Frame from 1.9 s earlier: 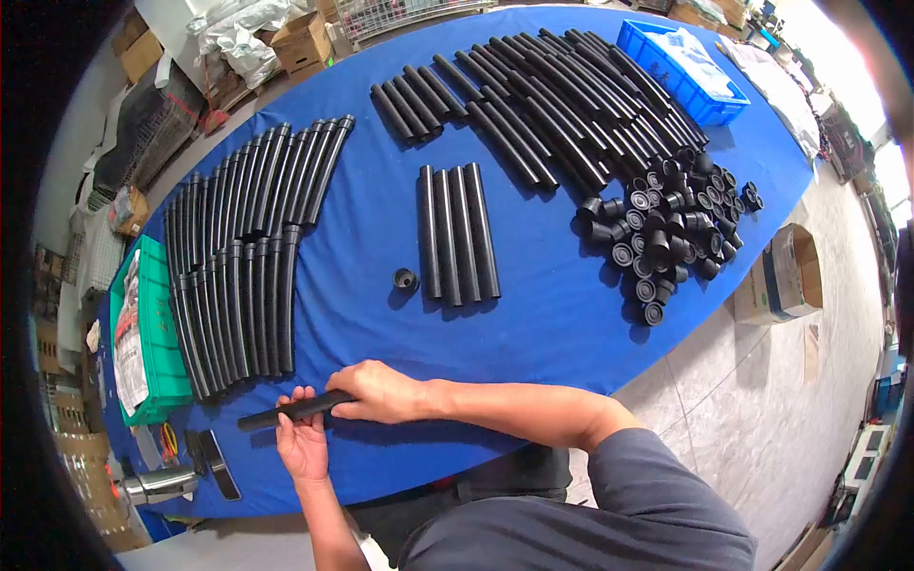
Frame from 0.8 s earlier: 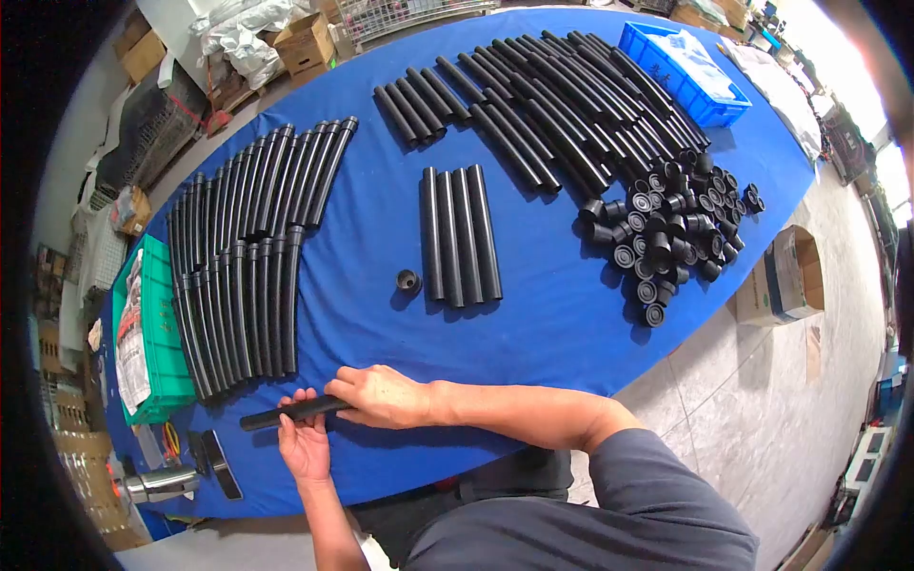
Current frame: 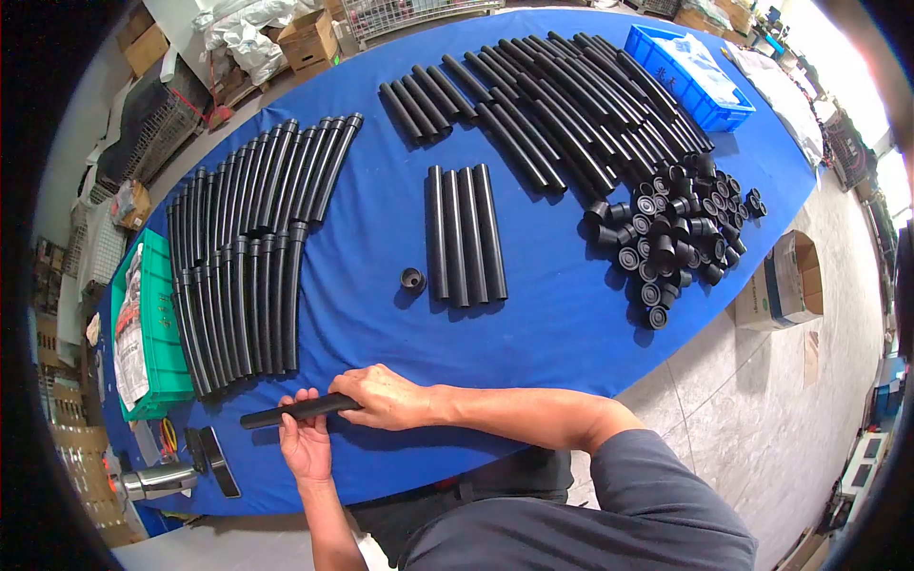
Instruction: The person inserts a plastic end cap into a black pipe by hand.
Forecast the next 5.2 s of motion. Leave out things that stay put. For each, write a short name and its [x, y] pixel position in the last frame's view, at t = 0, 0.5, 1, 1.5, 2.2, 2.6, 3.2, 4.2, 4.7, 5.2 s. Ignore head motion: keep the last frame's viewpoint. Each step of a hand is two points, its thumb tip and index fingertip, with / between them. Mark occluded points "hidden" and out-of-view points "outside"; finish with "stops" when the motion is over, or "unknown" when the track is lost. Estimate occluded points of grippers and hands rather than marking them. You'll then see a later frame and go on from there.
left hand: [283, 415]/[284, 397] [288, 418]/[283, 398] [287, 418]/[288, 396] [290, 420]/[286, 402] [288, 421]/[286, 401] [285, 418]/[286, 398] [281, 417]/[287, 396] [281, 416]/[289, 395] [284, 413]/[289, 394] [242, 434]/[238, 421]
right hand: [350, 413]/[340, 396] [343, 410]/[340, 395] [345, 413]/[338, 395] [341, 414]/[346, 407] [352, 426]/[354, 418] [351, 422]/[347, 403] [348, 421]/[346, 406] [346, 413]/[348, 402] [349, 408]/[340, 389] [343, 391]/[348, 386]

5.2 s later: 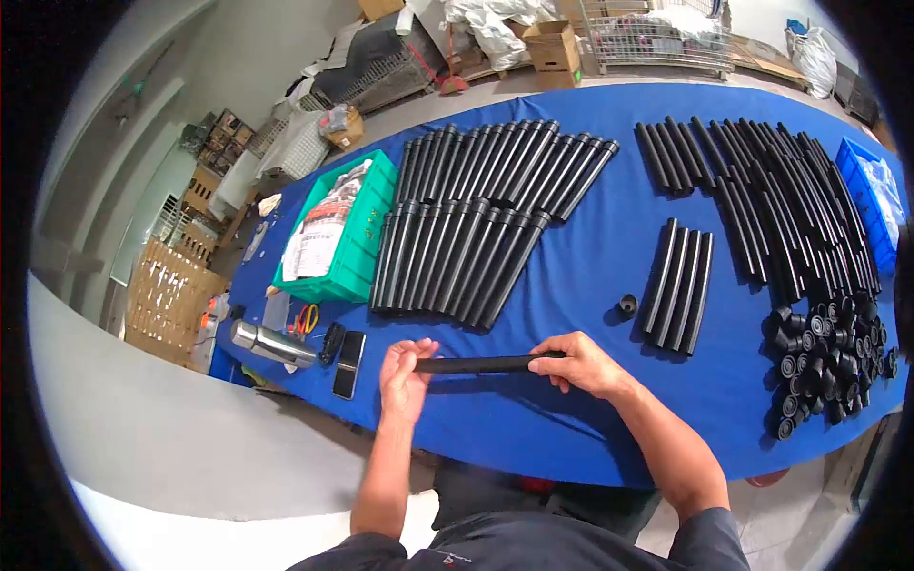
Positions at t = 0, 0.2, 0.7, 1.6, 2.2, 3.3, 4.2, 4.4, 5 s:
black pipe with end cap: [486, 365] [491, 372] [503, 370] [550, 158] [548, 159] stops
plain black pipe: [661, 276] [661, 276] [661, 276] [661, 276] [661, 276] [661, 277] [558, 241] [504, 323] [472, 391]
left hand: [410, 354]/[411, 342] [466, 390]/[460, 355] [484, 394]/[485, 366] [552, 165]/[542, 149] [551, 166]/[543, 155] [669, 276]/[651, 258] [555, 241]/[576, 214] [509, 360]/[505, 337] [476, 408]/[467, 384]
right hand: [533, 365]/[533, 364] [529, 371]/[529, 370] [534, 367]/[533, 362] [533, 356]/[527, 337] [531, 359]/[524, 347] [529, 414]/[526, 413] [576, 336]/[582, 324] [617, 308]/[624, 291] [588, 310]/[589, 271]

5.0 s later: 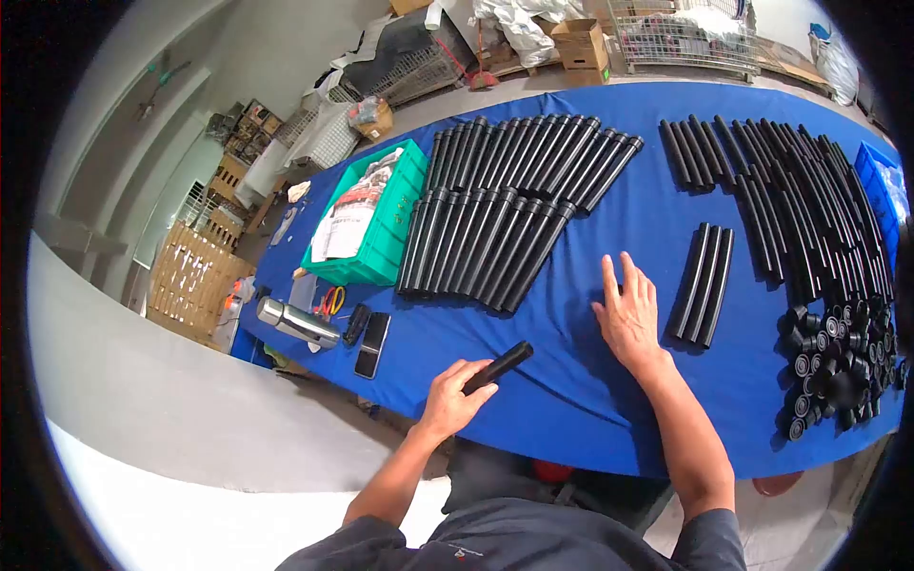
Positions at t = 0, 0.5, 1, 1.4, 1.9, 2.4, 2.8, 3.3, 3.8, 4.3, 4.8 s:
plain black pipe: [493, 371] [518, 376] [526, 381] [507, 363] [528, 374] [523, 393] [524, 391] [524, 388] [500, 361] [522, 369] [519, 385]
left hand: [495, 388]/[488, 363] [513, 396]/[511, 375] [514, 397]/[516, 382] [481, 363]/[486, 355] [517, 381]/[508, 356] [510, 413]/[511, 391] [503, 408]/[506, 385] [507, 400]/[513, 388] [492, 361]/[498, 346] [509, 386]/[504, 383] [511, 403]/[506, 382]
right hand: [609, 297]/[611, 257] [541, 394]/[515, 360] [549, 400]/[518, 375] [543, 394]/[520, 355] [555, 395]/[522, 364] [552, 405]/[519, 386] [553, 404]/[520, 384] [553, 402]/[523, 384] [545, 399]/[520, 360] [548, 384]/[527, 363] [555, 391]/[521, 371]

